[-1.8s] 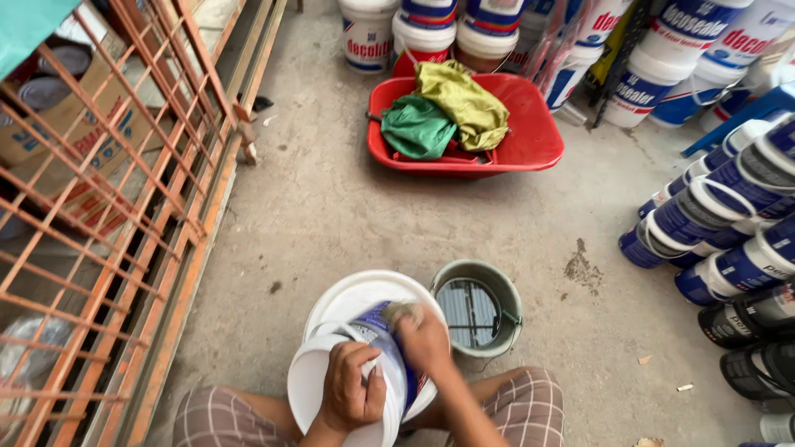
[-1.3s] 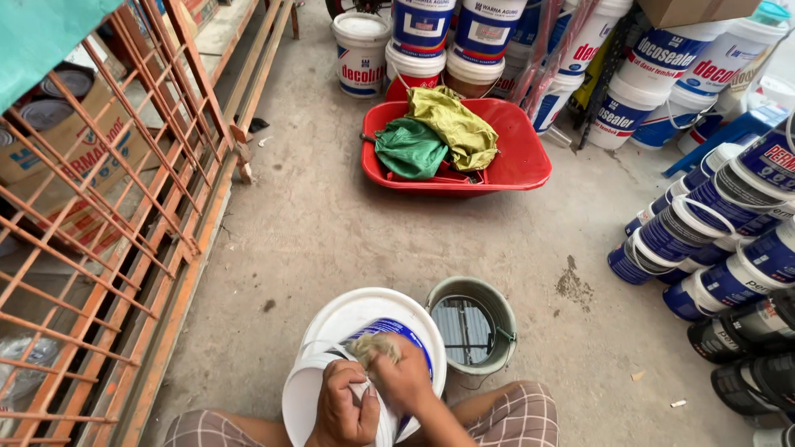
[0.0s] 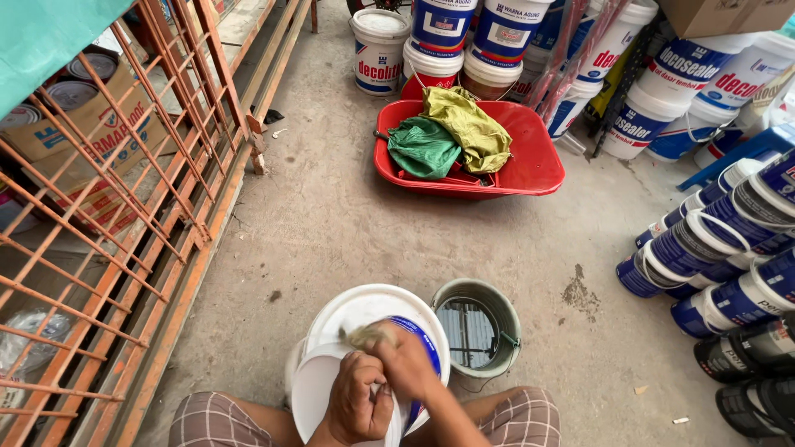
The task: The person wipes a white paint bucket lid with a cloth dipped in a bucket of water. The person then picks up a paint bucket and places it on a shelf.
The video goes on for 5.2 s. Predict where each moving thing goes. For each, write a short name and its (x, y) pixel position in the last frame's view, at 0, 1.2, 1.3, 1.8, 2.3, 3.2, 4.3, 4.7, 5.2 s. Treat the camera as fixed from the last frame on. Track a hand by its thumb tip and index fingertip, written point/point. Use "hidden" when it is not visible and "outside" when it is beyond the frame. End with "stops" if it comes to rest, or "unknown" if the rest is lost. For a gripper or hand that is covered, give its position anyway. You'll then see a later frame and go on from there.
small blue and white Permaproof paint bucket: (363, 379) (363, 377) (366, 379) (355, 383) (351, 386) (355, 399) (356, 389) (356, 383) (349, 389)
beige wiping cloth: (370, 335) (411, 336) (413, 345) (394, 351) (374, 364) (388, 330) (401, 329) (399, 328) (372, 353)
left hand: (381, 390)/(380, 383) (390, 379)/(374, 379) (394, 382)/(378, 383) (376, 386)/(365, 388) (369, 391)/(362, 392) (378, 396)/(369, 400) (382, 393)/(373, 398) stops
right hand: (381, 333)/(375, 339) (424, 342)/(417, 329) (428, 347)/(420, 334) (406, 363)/(400, 351) (377, 363)/(378, 373) (388, 329)/(398, 347) (400, 336)/(402, 342) (406, 345)/(394, 325) (386, 359)/(374, 351)

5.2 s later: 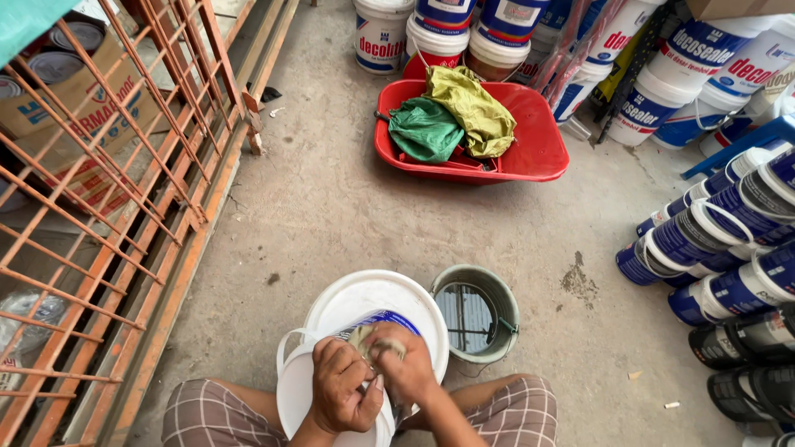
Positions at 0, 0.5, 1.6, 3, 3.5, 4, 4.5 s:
beige wiping cloth: (371, 341) (400, 318) (403, 310) (373, 340) (399, 315) (364, 340) (396, 311)
left hand: (379, 379)/(369, 383) (383, 385)/(375, 383) (377, 412)/(386, 350) (367, 372)/(364, 362) (374, 377)/(372, 373) (372, 382)/(371, 378) (381, 376)/(372, 363)
right hand: (385, 347)/(373, 339) (404, 323)/(394, 318) (412, 314)/(404, 308) (389, 349)/(375, 340) (409, 324)/(393, 316) (387, 340)/(372, 338) (402, 314)/(389, 310)

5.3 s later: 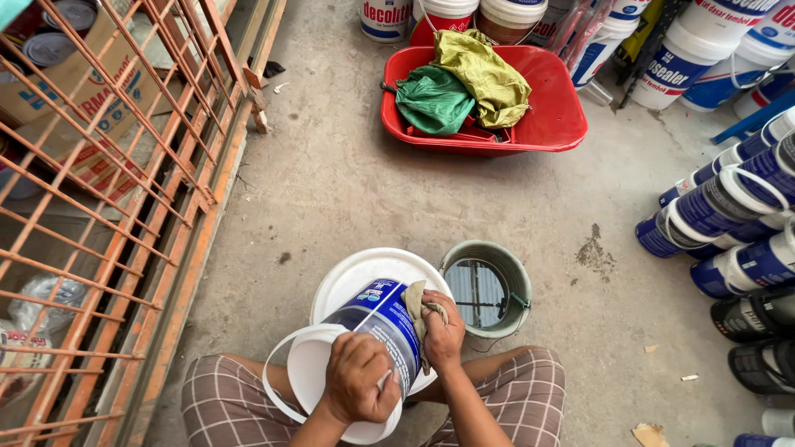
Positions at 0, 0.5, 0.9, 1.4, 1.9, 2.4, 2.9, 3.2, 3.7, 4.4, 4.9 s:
small blue and white Permaproof paint bucket: (358, 351) (355, 352) (355, 348) (358, 356) (351, 358) (358, 353) (367, 345) (376, 321) (378, 305) (370, 311) (370, 311)
beige wiping cloth: (420, 305) (386, 311) (367, 316) (398, 286) (347, 326) (372, 339) (425, 299) (432, 261) (431, 231) (446, 259) (493, 296)
left hand: (395, 374)/(386, 370) (381, 357)/(379, 352) (379, 361)/(378, 359) (381, 379)/(379, 380) (380, 377)/(379, 374) (392, 378)/(391, 380) (413, 302)/(414, 295) (424, 272)/(424, 272) (416, 251)/(409, 260) (425, 273)/(427, 251) (460, 330)/(459, 296)
right hand: (428, 310)/(421, 300) (405, 325)/(391, 314) (398, 320)/(384, 313) (411, 294)/(399, 291) (389, 322)/(375, 315) (404, 337)/(386, 327) (423, 324)/(428, 286) (434, 284)/(433, 259) (429, 254)/(422, 243) (438, 278)/(438, 256) (469, 307)/(479, 287)

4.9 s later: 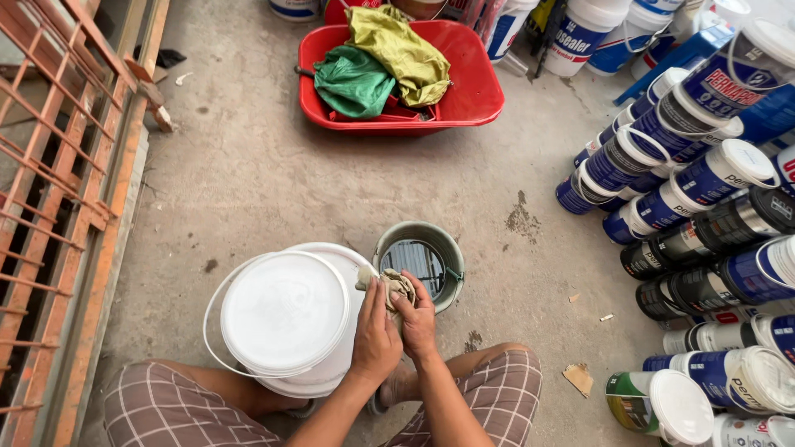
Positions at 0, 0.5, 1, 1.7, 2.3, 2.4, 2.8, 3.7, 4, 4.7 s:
beige wiping cloth: (391, 288) (363, 304) (369, 295) (338, 336) (288, 402) (288, 402) (288, 402) hidden hidden hidden
left hand: (386, 319)/(381, 286) (365, 347)/(353, 316) (380, 337)/(371, 303) (389, 299)/(387, 271) (296, 286)/(284, 260) (282, 287)/(270, 262) (280, 283)/(270, 256) (297, 292)/(270, 259) (300, 307)/(264, 275) (283, 319)/(266, 282)
right hand: (394, 295)/(402, 274) (366, 316)/(370, 302) (387, 301)/(385, 294) (410, 269)/(400, 267) (333, 273)/(332, 265) (319, 279)/(320, 267) (306, 299)/(316, 277) (316, 302)/(322, 271) (317, 290)/(323, 260) (340, 284)/(324, 279)

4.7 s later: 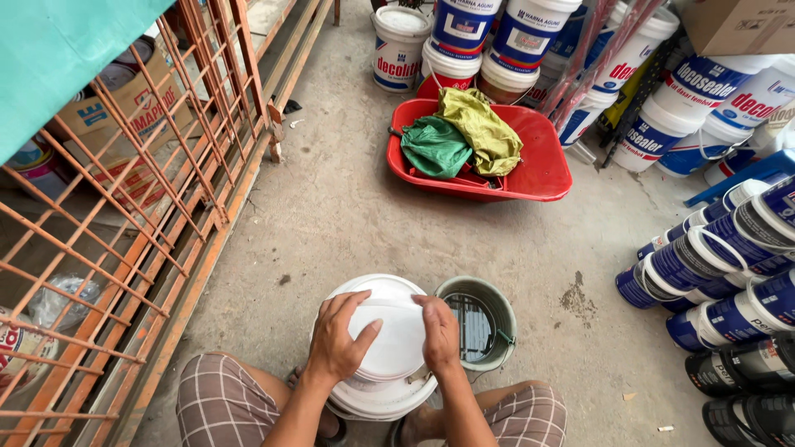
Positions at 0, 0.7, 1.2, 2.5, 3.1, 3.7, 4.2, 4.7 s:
small blue and white Permaproof paint bucket: (383, 333) (385, 336) (382, 338) (262, 38) outside outside outside outside
left hand: (379, 326)/(368, 293) (386, 292)/(374, 309) (386, 292)/(377, 311) outside outside outside outside outside
right hand: (429, 308)/(411, 302) (406, 298)/(413, 309) (405, 299)/(410, 312) (307, 17)/(314, 23) outside outside outside outside

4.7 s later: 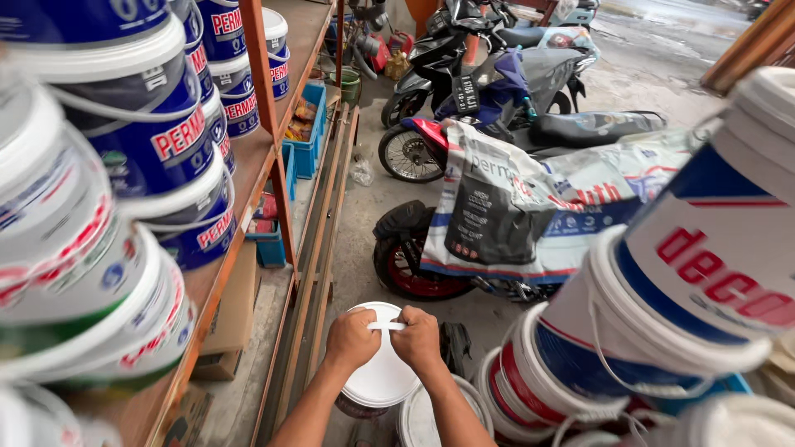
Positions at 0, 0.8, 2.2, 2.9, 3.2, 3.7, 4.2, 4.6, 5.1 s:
small blue and white Permaproof paint bucket: (375, 361) (368, 184) (367, 126) (375, 76) (374, 56) (369, 51) (358, 18) (355, 13) outside
left hand: (370, 329)/(362, 336) (366, 166)/(360, 170) (362, 113)/(358, 112) (373, 50)/(366, 55) (365, 25)/(363, 27) (358, 15)/(355, 18) outside outside outside
right hand: (398, 324)/(404, 332) (380, 174)/(385, 177) (379, 120)/(379, 119) (381, 52)/(388, 56) (381, 29)/(386, 30) (375, 20)/(379, 19) outside outside outside

